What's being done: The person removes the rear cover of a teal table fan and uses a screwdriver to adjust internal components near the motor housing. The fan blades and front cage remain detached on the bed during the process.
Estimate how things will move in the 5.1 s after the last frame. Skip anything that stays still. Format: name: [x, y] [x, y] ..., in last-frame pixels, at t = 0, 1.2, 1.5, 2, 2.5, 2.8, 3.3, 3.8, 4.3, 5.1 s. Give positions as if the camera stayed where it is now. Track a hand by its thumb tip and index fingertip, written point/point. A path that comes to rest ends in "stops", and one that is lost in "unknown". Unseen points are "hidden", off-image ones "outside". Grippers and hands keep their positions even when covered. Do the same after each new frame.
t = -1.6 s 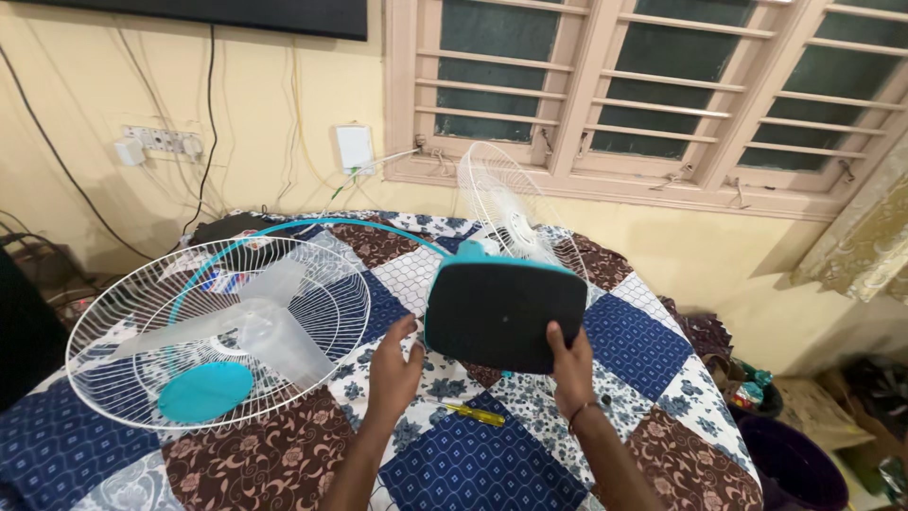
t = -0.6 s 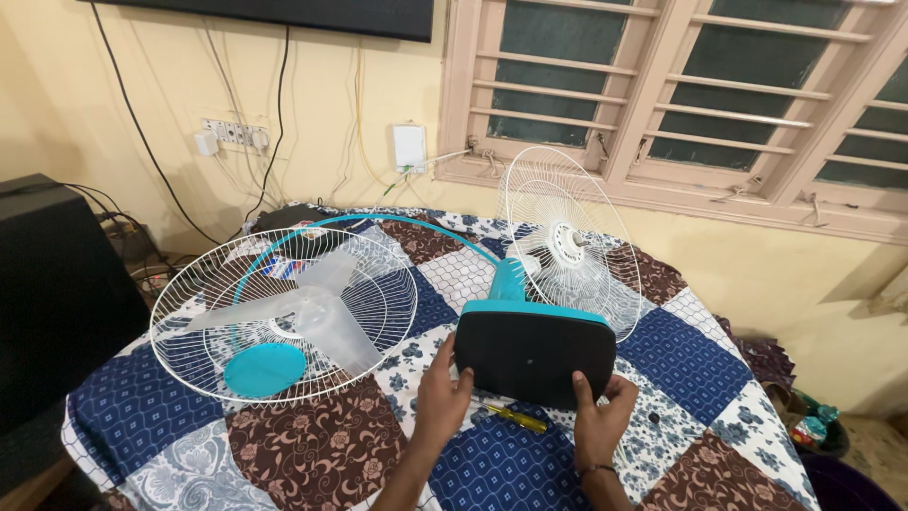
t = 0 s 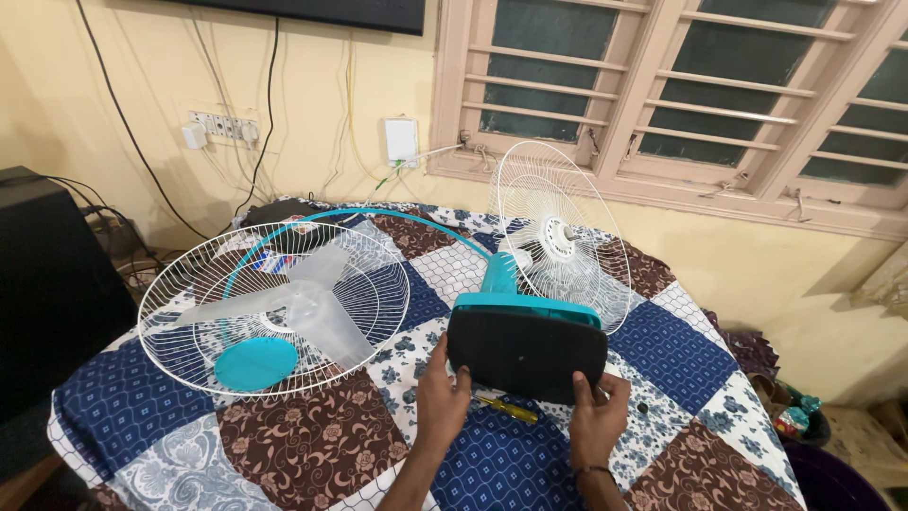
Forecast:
black plastic base cover: [525, 356] [495, 377] [507, 378] [505, 404] [490, 379] [523, 379] [607, 375] [696, 381] [713, 403] [673, 413]
left hand: [466, 368]/[445, 328] [411, 355]/[411, 347] [403, 347]/[423, 357] [429, 367]/[440, 375] [420, 361]/[425, 351] [457, 355]/[461, 340] [502, 349]/[512, 339] [581, 372]/[591, 351] [620, 427]/[630, 414] [599, 421]/[591, 393]
right hand: [579, 375]/[596, 378] [563, 396]/[566, 391] [575, 397]/[577, 389] [571, 402]/[575, 377] [588, 385]/[569, 371] [591, 394]/[583, 382] [689, 407]/[668, 396] [761, 447]/[747, 436] [769, 456]/[775, 455] [749, 460]/[759, 452]

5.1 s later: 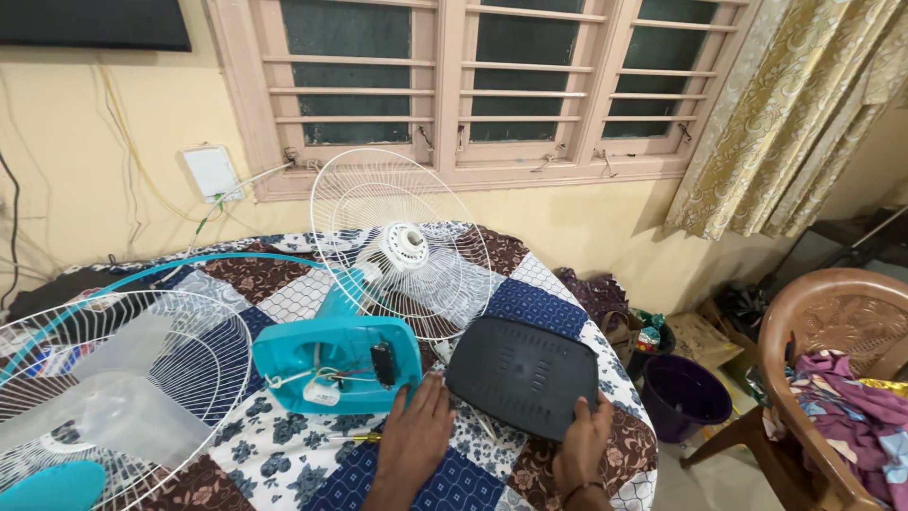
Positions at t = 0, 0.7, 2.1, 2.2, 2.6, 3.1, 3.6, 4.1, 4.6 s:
black plastic base cover: [521, 378] [414, 340] [78, 399] [78, 409] [101, 411] [106, 414] [86, 421] [78, 426] [78, 426]
teal table fan body: [348, 305] [348, 305] [348, 305] [348, 305] [348, 305] [348, 305] [348, 305] [348, 305] [321, 291]
left hand: [453, 414]/[441, 388] [268, 371]/[288, 360] outside outside outside [17, 458]/outside [19, 464]/outside [111, 390]/[56, 358] [260, 325]/[236, 303]
right hand: [582, 398]/[590, 386] [481, 357]/[487, 344] [138, 446]/[141, 397] [138, 446]/[142, 398] [137, 439]/[146, 398] [119, 446]/[142, 414] [122, 421]/[134, 381] [200, 380]/[193, 348] [349, 351]/[342, 335]

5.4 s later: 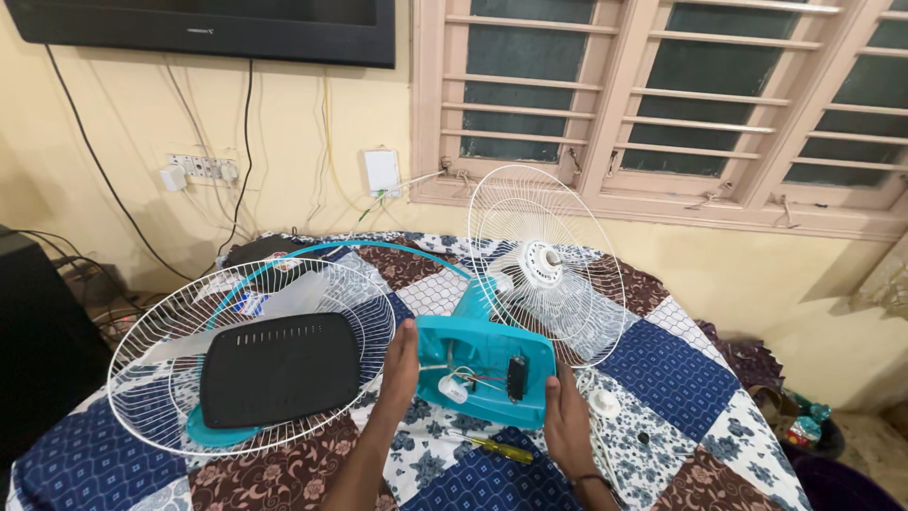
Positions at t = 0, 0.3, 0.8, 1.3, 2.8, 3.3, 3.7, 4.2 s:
yellow screwdriver: [492, 446] [492, 446] [492, 446] [492, 446] [492, 446] [519, 432] [560, 397] [567, 398]
left hand: [408, 324]/[426, 324] [409, 328]/[421, 327] [436, 335]/[445, 340] [442, 327]/[427, 308] [505, 341]/[523, 321] [510, 346]/[523, 331] [511, 344]/[522, 327] [509, 352]/[524, 331]
right hand: [552, 373]/[551, 362] [558, 363]/[555, 347] [580, 360]/[567, 353] [576, 378]/[573, 354] [506, 445]/[512, 425] [533, 441]/[535, 433] [569, 421]/[574, 398] [569, 416]/[571, 401]

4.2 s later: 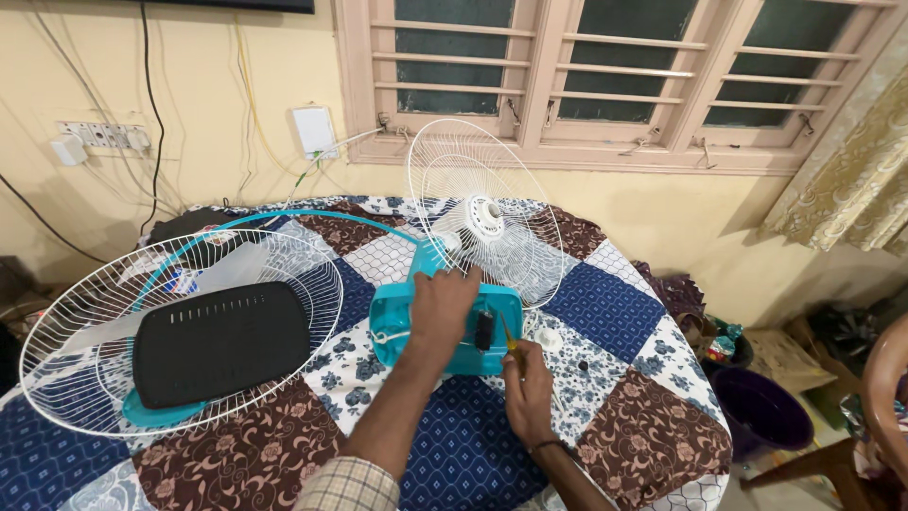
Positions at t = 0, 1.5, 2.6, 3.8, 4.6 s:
left hand: [455, 306]/[468, 284] [471, 321]/[479, 277] [494, 332]/[482, 315] [465, 280]/[453, 303] [464, 280]/[455, 300]
right hand: [513, 359]/[514, 345] [520, 368]/[494, 362] [516, 361]/[492, 360] [507, 359]/[487, 358] [507, 356]/[512, 339]

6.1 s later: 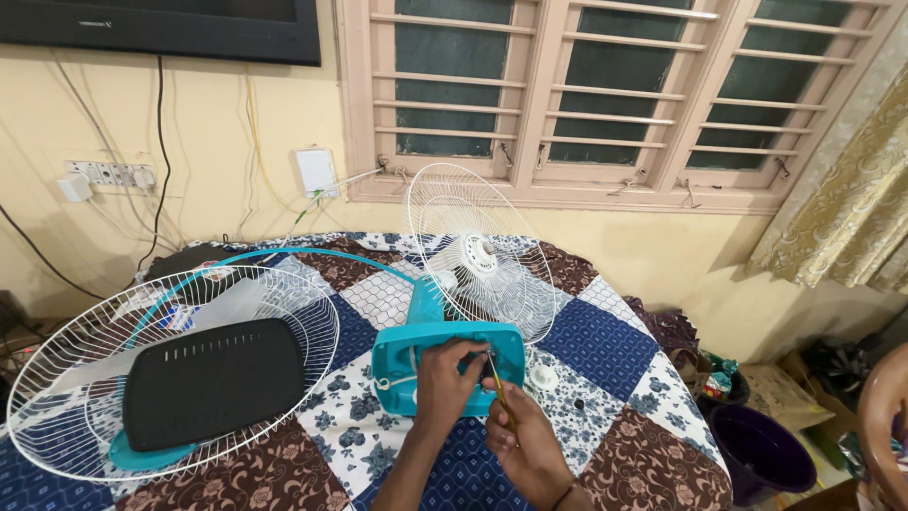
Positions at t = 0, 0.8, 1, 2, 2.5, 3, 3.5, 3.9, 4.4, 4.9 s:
yellow screwdriver: [499, 387] [506, 368] [502, 363] [498, 403] [483, 404] [477, 393] [479, 393] [478, 390] [482, 383] [479, 377]
left hand: [485, 355]/[487, 342] [464, 371]/[461, 349] [465, 372]/[463, 354] [440, 369]/[444, 353] [467, 358]/[460, 333] [471, 355]/[465, 347] [472, 356]/[465, 348] [476, 361]/[465, 351] [458, 357]/[459, 340] [439, 319]/[430, 323]
right hand: [508, 387]/[486, 384] [511, 382]/[504, 359] [512, 383]/[505, 361] [497, 408]/[487, 398] [490, 405]/[465, 406] [485, 392]/[462, 397] [487, 393]/[466, 397] [480, 394]/[465, 395] [481, 391]/[477, 392] [490, 384]/[471, 383]

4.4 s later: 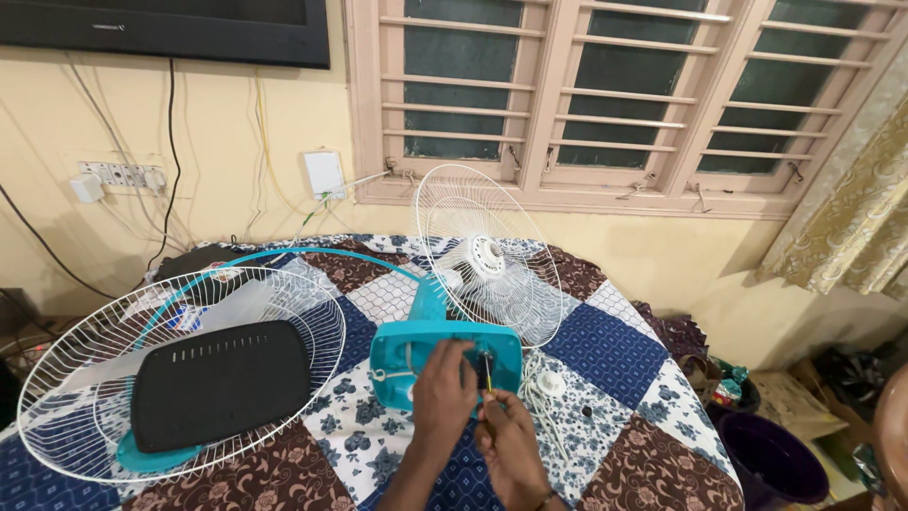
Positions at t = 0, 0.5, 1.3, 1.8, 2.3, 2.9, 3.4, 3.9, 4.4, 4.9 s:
yellow screwdriver: [490, 389] [486, 382] [492, 376] [505, 410] [489, 388] [488, 389] [485, 386] [491, 385] [513, 387] [498, 415]
left hand: [465, 362]/[467, 345] [446, 323]/[437, 328] [444, 318]/[437, 333] [449, 348]/[436, 301] [470, 361]/[463, 312] [475, 356]/[462, 318] [461, 358]/[463, 320] [454, 357]/[464, 320] [449, 366]/[444, 315] [479, 387]/[472, 380]
right hand: [488, 397]/[484, 398] [497, 389]/[478, 389] [495, 394]/[500, 380] [510, 408]/[486, 401] [502, 393]/[477, 389] [502, 396]/[479, 391] [494, 391]/[476, 391] [486, 395]/[479, 389] [510, 397]/[510, 385] [511, 405]/[489, 413]

